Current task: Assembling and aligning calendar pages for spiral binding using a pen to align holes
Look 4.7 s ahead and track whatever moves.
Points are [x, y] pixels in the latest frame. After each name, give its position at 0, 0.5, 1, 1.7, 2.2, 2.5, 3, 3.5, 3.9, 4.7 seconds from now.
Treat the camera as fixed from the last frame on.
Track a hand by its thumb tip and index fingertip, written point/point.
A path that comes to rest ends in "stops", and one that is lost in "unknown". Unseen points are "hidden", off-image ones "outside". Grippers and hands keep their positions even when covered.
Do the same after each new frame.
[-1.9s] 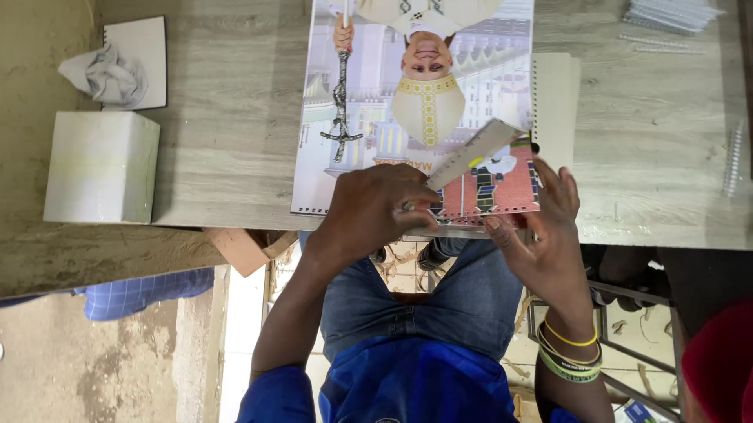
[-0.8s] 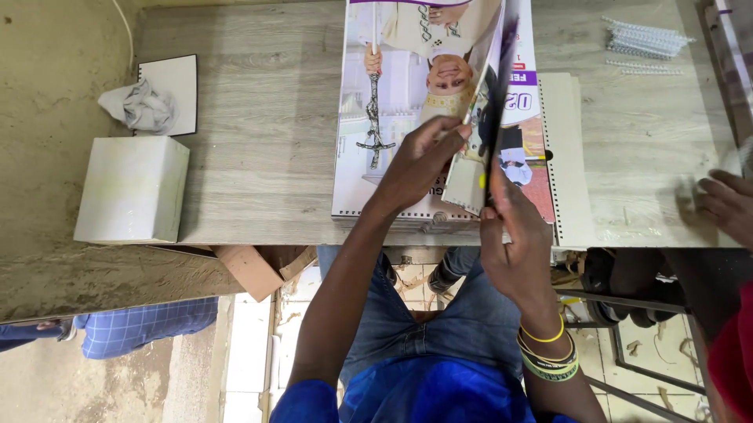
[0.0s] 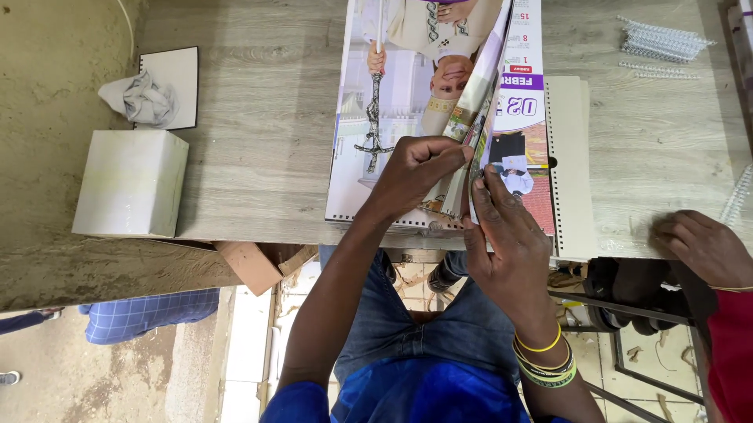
calendar page set with pope cover: [412, 88] [415, 94] [410, 97] [418, 89] [420, 88] [416, 86] [434, 89] [427, 92] [428, 92] [452, 68]
left hand: [467, 152]/[479, 156] [456, 154]/[459, 164] [447, 151]/[449, 96] [473, 153]/[467, 101] [480, 158]/[484, 155] [468, 160]/[468, 167] [481, 158]/[473, 165] [474, 159]/[470, 163] [464, 156]/[464, 164] [448, 99]/[464, 68]
right hand: [467, 216]/[471, 180] [517, 202]/[546, 179] [519, 192]/[547, 171] [459, 219]/[483, 183] [476, 203]/[489, 200] [466, 226]/[483, 227] [486, 211]/[481, 196] [480, 208]/[490, 213] [527, 207]/[535, 220] [523, 186]/[504, 173]

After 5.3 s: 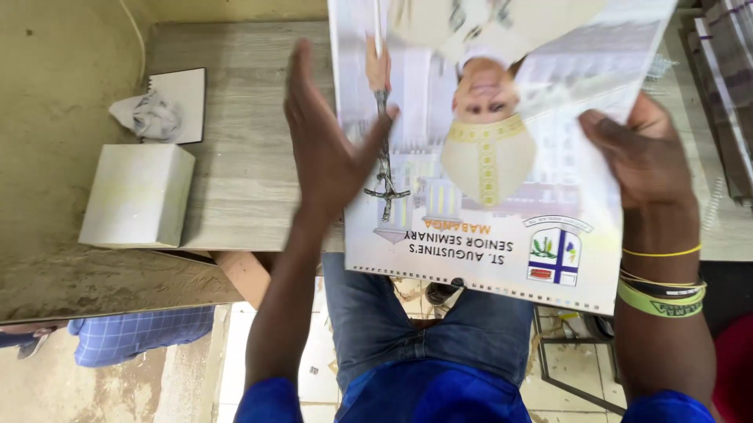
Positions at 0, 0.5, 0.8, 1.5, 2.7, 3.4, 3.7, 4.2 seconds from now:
calendar page set with pope cover: [488, 106] [514, 56] [514, 66] [465, 113] [455, 131] [438, 138] stops
punched grey cardboard strip: [556, 156] [556, 156] [556, 156] [556, 156] [556, 156] [496, 234] [488, 238] [448, 241]
left hand: [394, 110]/[302, 47] [392, 82]/[380, 41] [390, 96]/[387, 94] [366, 191]/[357, 213] [369, 252]/[371, 266] [355, 249]/[365, 258] [355, 249]/[374, 248] [349, 253]/[352, 264]
right hand: [587, 123]/[585, 89] [672, 54]/[695, 15] [642, 84]/[647, 91] [546, 129]/[537, 107] [687, 210]/[650, 219] [626, 223]/[620, 224] [612, 232]/[608, 230] outside

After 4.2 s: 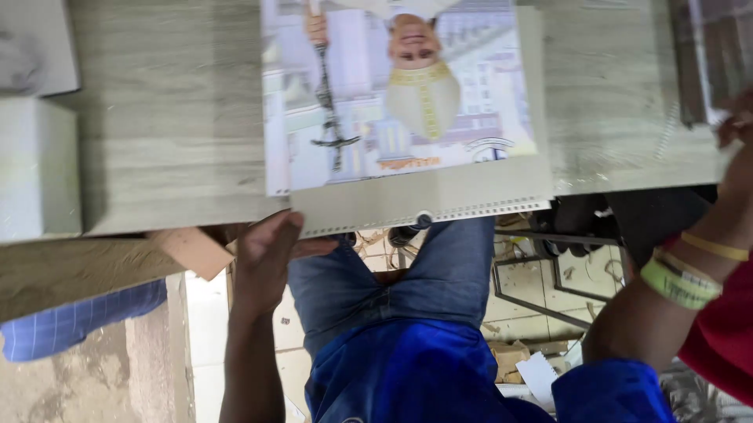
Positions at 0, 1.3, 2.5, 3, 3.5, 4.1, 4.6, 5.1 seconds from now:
calendar page set with pope cover: [406, 65] [412, 51] [406, 50] [413, 49] [415, 51] [417, 52] [417, 62] [413, 61]
punched grey cardboard strip: [418, 197] [436, 188] [424, 193] [441, 193] [441, 195] [443, 194] [446, 206] [444, 204]
white wire binding coil: hidden [613, 94] [381, 221] [385, 220] [378, 221] [381, 218] [379, 225] [384, 234]
left hand: [304, 219]/[309, 231] [314, 207]/[321, 228] [343, 227]/[344, 209] [345, 224]/[346, 215] [340, 220]/[336, 197] [341, 222]/[334, 199] [359, 223]/[358, 218] [374, 223]/[378, 244]
right hand: [745, 112]/[737, 88] [594, 90]/[602, 85] [427, 242]/[420, 237] [404, 216]/[407, 229] [426, 211]/[428, 232] [424, 206]/[429, 225] [411, 208]/[407, 243] [477, 311]/[456, 338]

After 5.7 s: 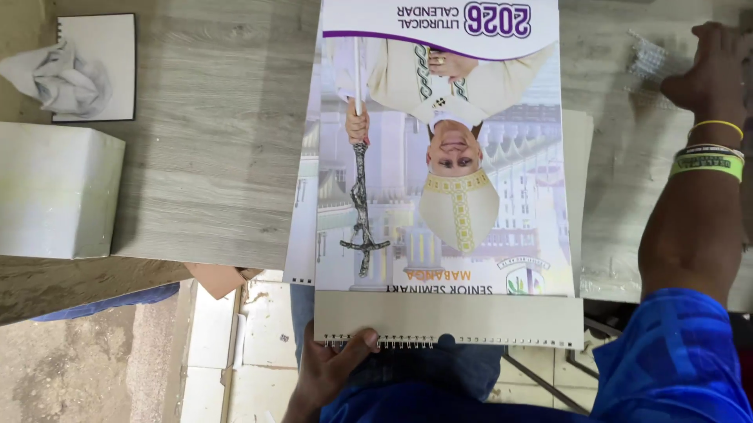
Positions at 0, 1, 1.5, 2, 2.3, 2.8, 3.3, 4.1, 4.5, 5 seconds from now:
punched grey cardboard strip: [447, 318] [450, 305] [457, 299] [452, 303] [450, 303] [448, 303] [453, 303] [453, 305] [455, 304] [445, 311]
white wire binding coil: [382, 343] [384, 325] [388, 324] [385, 323] [384, 324] [383, 324] [387, 327] [387, 328] [389, 325] [379, 329]
bunch of white binding coils: [653, 59] [629, 110] [728, 123] [629, 169] [629, 169] [629, 169] [649, 168] [682, 169] [690, 201] [690, 201]
small clump of white binding coils: hidden hidden hidden hidden hidden hidden hidden [704, 158] [732, 125] [586, 100]
left hand: [374, 335]/[372, 352] [375, 316]/[374, 321] [382, 315]/[378, 316] [378, 316]/[375, 324] [375, 319]/[372, 318] [374, 319]/[373, 323] [379, 322]/[378, 329] [380, 322]/[379, 328] [381, 319]/[379, 323] [375, 318]/[373, 321]
right hand: [659, 92]/[693, 34] [618, 152]/[651, 103] [681, 158]/[732, 135] [672, 170]/[699, 172] [712, 154]/[726, 183] [657, 162]/[673, 190] [647, 165]/[677, 179] [678, 163]/[683, 170] [690, 122]/[698, 107] [643, 135]/[672, 110]

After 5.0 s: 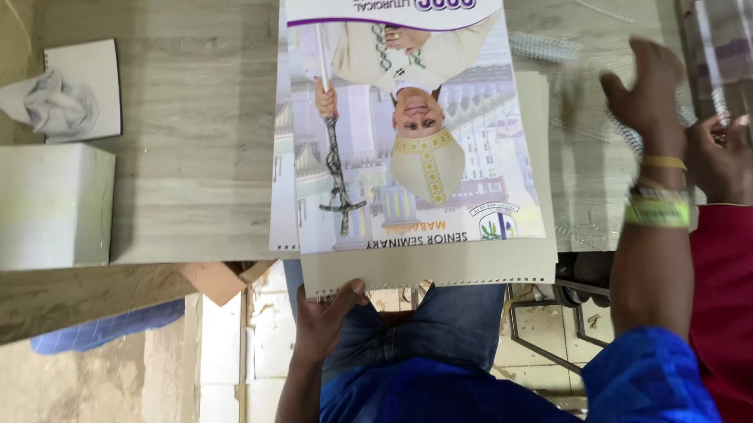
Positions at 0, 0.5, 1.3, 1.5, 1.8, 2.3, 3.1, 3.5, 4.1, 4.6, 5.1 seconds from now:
calendar page set with pope cover: [409, 123] [419, 120] [416, 131] [415, 132] [421, 133] [414, 135] [412, 133] [412, 136] [199, 132] [219, 84] [221, 71]
punched grey cardboard strip: [428, 267] [433, 254] [436, 255] [435, 256] [434, 256] [421, 261] [408, 263] [410, 263] [125, 213] [209, 154] [220, 144]
white wire binding coil: [367, 290] [371, 280] [368, 286] [367, 286] [366, 284] [357, 288] [351, 286] [342, 292] [32, 222] [150, 162] [162, 155]
white wire binding coil: hidden hidden [487, 293] [545, 314] [502, 307] [477, 289] [475, 276] [468, 293] [219, 273] [254, 172] [259, 155]
left hand: [362, 280]/[361, 284] [364, 276]/[365, 273] [434, 271]/[455, 287] [434, 271]/[458, 286] [434, 272]/[445, 275] [442, 279]/[445, 290] [448, 285]/[430, 296] [397, 286]/[398, 291] [78, 233]/[49, 228] [165, 158]/[154, 167] [176, 149]/[166, 160]
right hand: [603, 85]/[627, 58] [602, 222]/[604, 218] [477, 311]/[472, 288] [525, 329]/[508, 326] [468, 299]/[472, 298] [535, 296]/[548, 312] [516, 266]/[508, 271] [508, 271]/[491, 298] [252, 269]/[252, 294] [272, 317]/[271, 321] [280, 341]/[274, 342]

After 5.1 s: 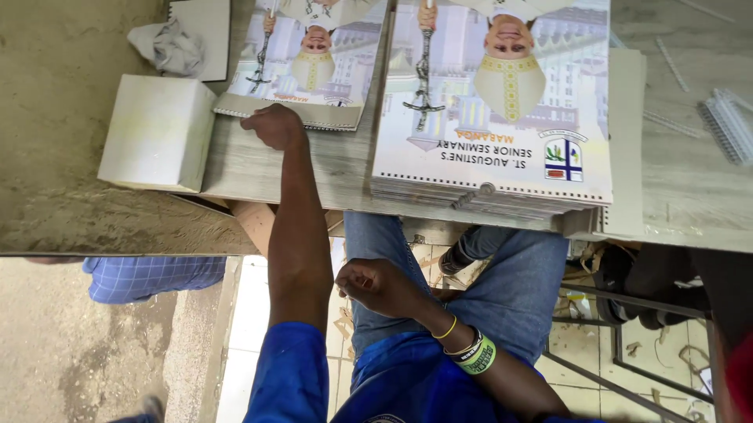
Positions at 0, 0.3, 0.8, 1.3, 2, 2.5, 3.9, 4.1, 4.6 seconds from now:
calendar page set with pope cover: [308, 47] [308, 46] [299, 37] [331, 25] stops
calendar page set with pope cover: [499, 59] [499, 59] [499, 59] [496, 71] [501, 65] [496, 55] [552, 75] [586, 20] [558, 21]
punched grey cardboard strip: [294, 114] [293, 112] [290, 96] [305, 96] stops
white wire binding coil: [244, 116] [239, 110] [241, 102] [269, 103] stops
white wire binding coil: [327, 128] [325, 127] [324, 107] [349, 107] stops
left hand: [257, 112]/[246, 122] [259, 106]/[247, 116] [257, 88]/[252, 103] [513, 217]/[522, 178] [515, 156]/[511, 155] [513, 179]/[512, 169] [456, 56]/[462, 80] outside/[439, 27] [444, 51]/[439, 46]
right hand: [342, 285]/[335, 286] [345, 292]/[338, 294] [361, 286]/[353, 287] [426, 267]/[414, 262] [584, 195]/[559, 180] [597, 54]/[606, 66] [703, 76]/[709, 130] outside [703, 59]/[692, 79]

